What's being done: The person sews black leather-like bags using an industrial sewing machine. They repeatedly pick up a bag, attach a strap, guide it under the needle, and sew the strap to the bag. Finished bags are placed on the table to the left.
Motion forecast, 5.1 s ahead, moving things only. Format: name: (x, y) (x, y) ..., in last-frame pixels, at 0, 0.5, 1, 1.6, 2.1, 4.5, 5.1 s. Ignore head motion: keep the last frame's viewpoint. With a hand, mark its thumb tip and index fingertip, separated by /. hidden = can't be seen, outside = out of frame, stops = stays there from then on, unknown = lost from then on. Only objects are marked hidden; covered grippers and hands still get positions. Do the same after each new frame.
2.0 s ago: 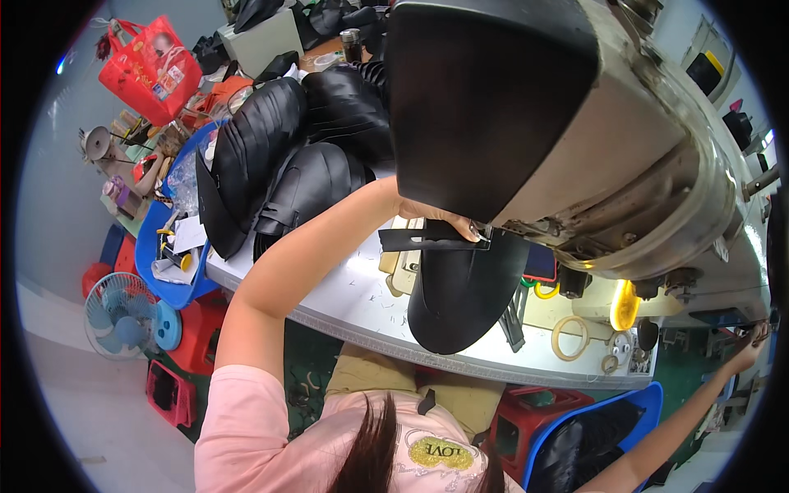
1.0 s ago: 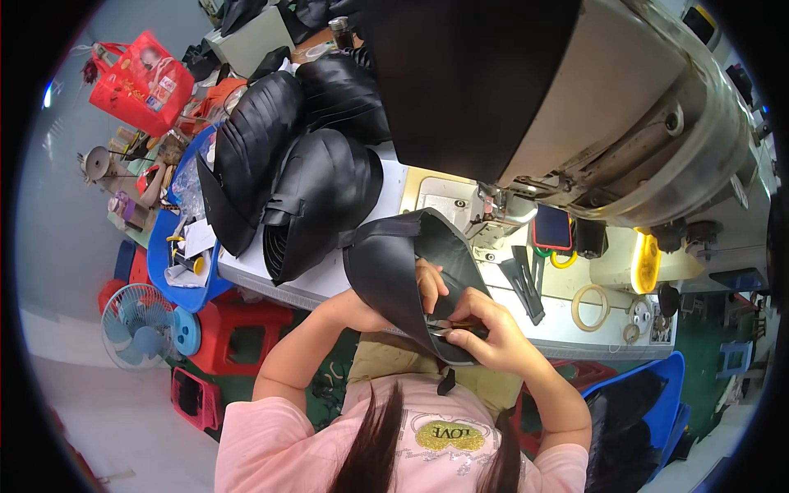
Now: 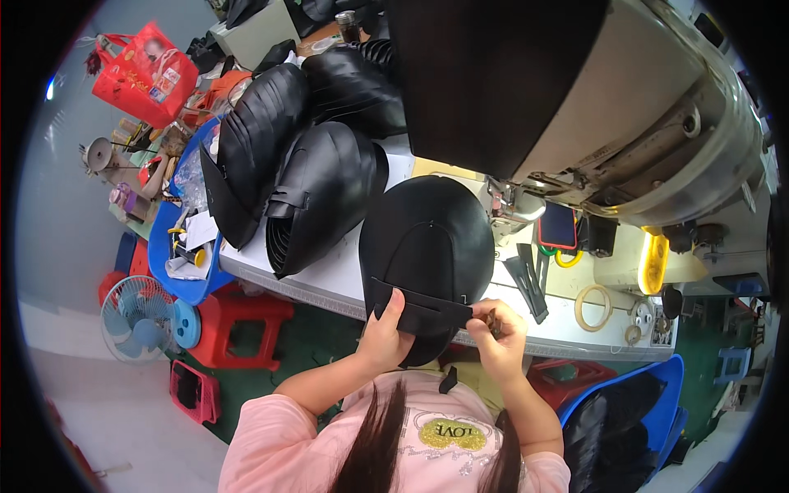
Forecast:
black leather shoe upper: (427, 261) (433, 263) (455, 272) (469, 274) (470, 273) (500, 242) (506, 242)
metal thread snips: (494, 324) (505, 305) (525, 296) (528, 297) (528, 297) hidden hidden
left hand: (395, 289)/(419, 277) (396, 287)/(423, 274) (412, 293)/(449, 293) (450, 328)/(462, 318) (450, 327)/(460, 319) (470, 199)/(481, 196) (475, 202)/(485, 196)
right hand: (471, 319)/(472, 319) (464, 309)/(486, 295) (478, 318)/(479, 282) (479, 313)/(485, 279) (482, 313)/(487, 279) unknown

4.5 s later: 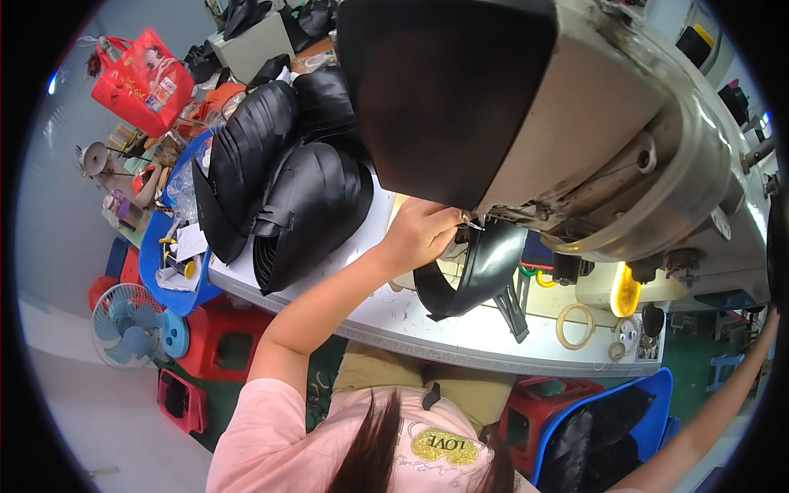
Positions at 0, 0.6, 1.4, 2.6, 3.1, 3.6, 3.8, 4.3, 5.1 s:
black leather shoe upper: (478, 265) (484, 265) (480, 273) (445, 276) (380, 315) (244, 256) (283, 222) (278, 219) (298, 215)
metal thread snips: hidden hidden hidden (558, 325) (425, 288) (471, 312) (453, 321) (465, 323) (468, 323)
left hand: (450, 222)/(460, 220) (454, 225)/(464, 220) (462, 239)/(471, 233) (415, 247)/(431, 238) (382, 289)/(385, 276) (225, 287)/(225, 288) (256, 257)/(262, 252) (300, 274)/(272, 261) (325, 279)/(307, 256)

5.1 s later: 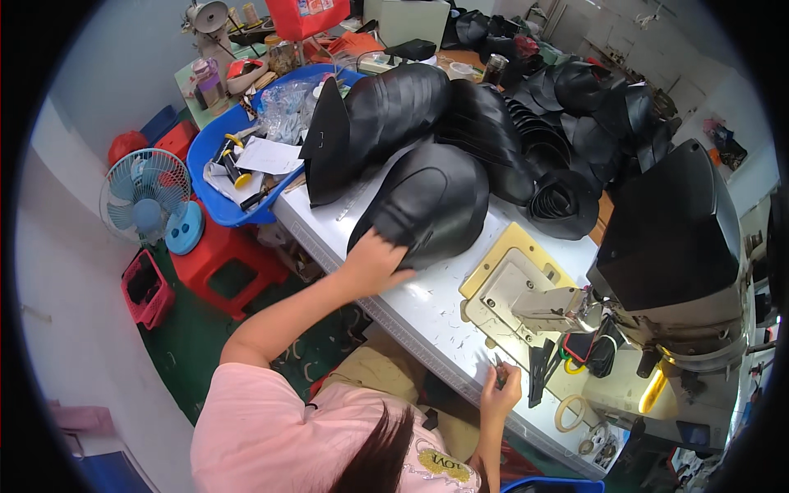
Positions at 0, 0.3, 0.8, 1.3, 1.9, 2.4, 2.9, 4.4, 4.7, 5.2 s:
black leather shoe upper: (417, 206) (470, 214) (578, 199) (576, 200) hidden hidden hidden hidden hidden hidden
black leather shoe upper: hidden hidden hidden hidden hidden (322, 129) (445, 282) (536, 331) (542, 340) (531, 340)
stack of black leather uppers: (425, 207) (485, 212) (571, 202) (570, 203) (553, 200) hidden hidden hidden hidden hidden
black slotted leather strap: hidden hidden hidden hidden hidden (538, 359) (561, 375) (498, 366) (494, 338) hidden
metal thread snips: (499, 372) (499, 372) (497, 377) (497, 377) (527, 403) (539, 369) (563, 388) (584, 389) (578, 374) (577, 371)
left hand: (409, 276)/(403, 246) (455, 311)/(451, 272) (566, 239)/(569, 223) (565, 241)/(569, 222) (258, 165)/(267, 167) (288, 147)/(297, 142) (405, 275)/(412, 266) (535, 347)/(522, 349) (547, 322)/(546, 318) unknown
right hand: (492, 368)/(503, 367) (492, 368)/(502, 366) (489, 373)/(501, 371) (490, 372)/(502, 370) (523, 391)/(523, 395) (536, 367)/(547, 364) (563, 377)/(561, 381) (565, 377)/(576, 366) (560, 357)/(559, 356) (563, 348)/(567, 344)

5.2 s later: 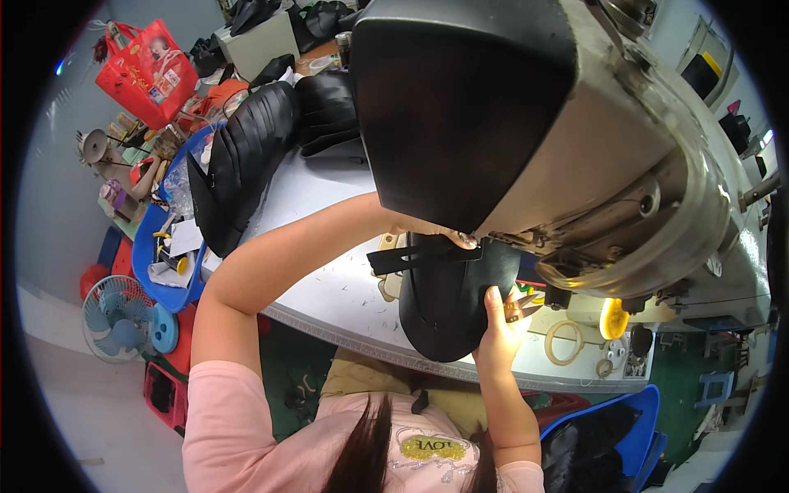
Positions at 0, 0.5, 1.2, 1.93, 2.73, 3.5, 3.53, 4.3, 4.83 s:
metal thread snips: (524, 307) (524, 306) (517, 306) (671, 332) (733, 337) (626, 368) (623, 366) (714, 351) (754, 338)

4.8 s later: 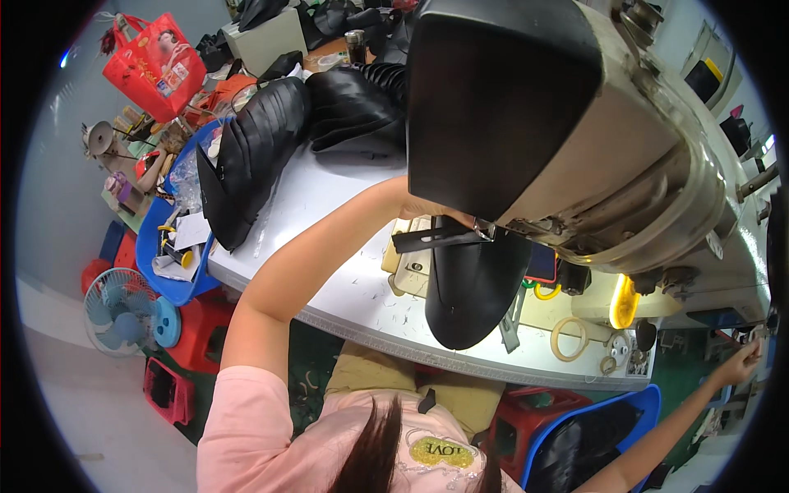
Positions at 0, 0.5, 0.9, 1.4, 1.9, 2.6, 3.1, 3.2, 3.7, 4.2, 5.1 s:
black leather shoe upper: (473, 283) (435, 288) (411, 290) (438, 293) (396, 278) (408, 283) (440, 285) (440, 287) (451, 296) (449, 297) (434, 313)
black slotted leather strap: (434, 238) (416, 235) (399, 233) (410, 347) (400, 327) (393, 328) (422, 325) (423, 326) hidden hidden (422, 358)
metal thread snips: (753, 339) (511, 334) (436, 341) (517, 309) (474, 345) (475, 330) (507, 311) (509, 312) hidden hidden hidden
left hand: (481, 222)/(491, 206) (421, 317)/(444, 285) (411, 328)/(407, 320) (389, 297)/(414, 299) (352, 297)/(391, 292) (354, 295)/(399, 289) (397, 328)/(428, 321) (407, 340)/(428, 340) (425, 346)/(440, 337) (423, 345)/(436, 335) (372, 325)/(406, 309)
right hand: (754, 341)/(756, 336) (505, 335)/(505, 317) (437, 343)/(446, 335) (479, 310)/(499, 282) (450, 344)/(446, 343) (436, 332)/(463, 307) (458, 333)/(468, 296) (460, 332)/(470, 296) (454, 334)/(462, 301) (462, 323)/(466, 299) (473, 356)/(467, 309)

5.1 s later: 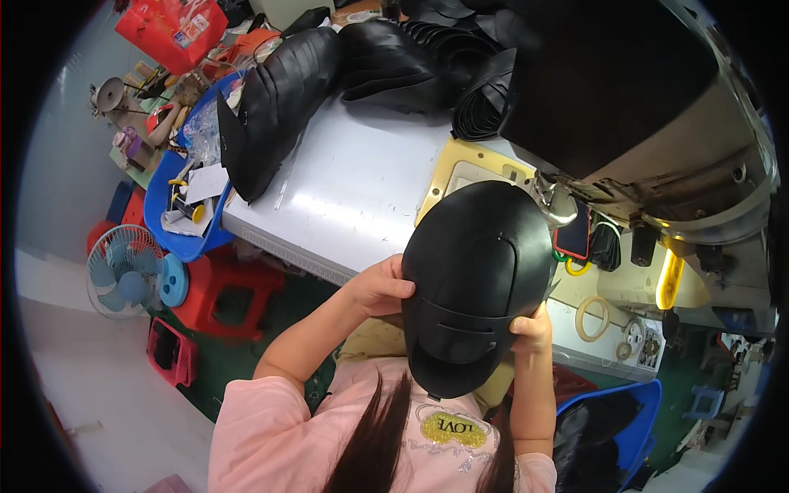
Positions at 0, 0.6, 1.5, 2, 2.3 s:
black leather shoe upper: (475, 277) (491, 250) (525, 250) (525, 246) (525, 243)
black slotted leather strap: (459, 325) (489, 286) hidden hidden hidden
metal thread snips: hidden hidden (578, 254) (581, 251) (630, 322)
left hand: (410, 287)/(445, 271) (456, 305)/(477, 294) (510, 208)/(528, 207) (510, 201)/(520, 201) (505, 192)/(511, 191)
right hand: (511, 327)/(505, 277) (507, 289)/(509, 252) (557, 238)/(563, 255) (558, 236)/(562, 250) (634, 303)/(635, 298)

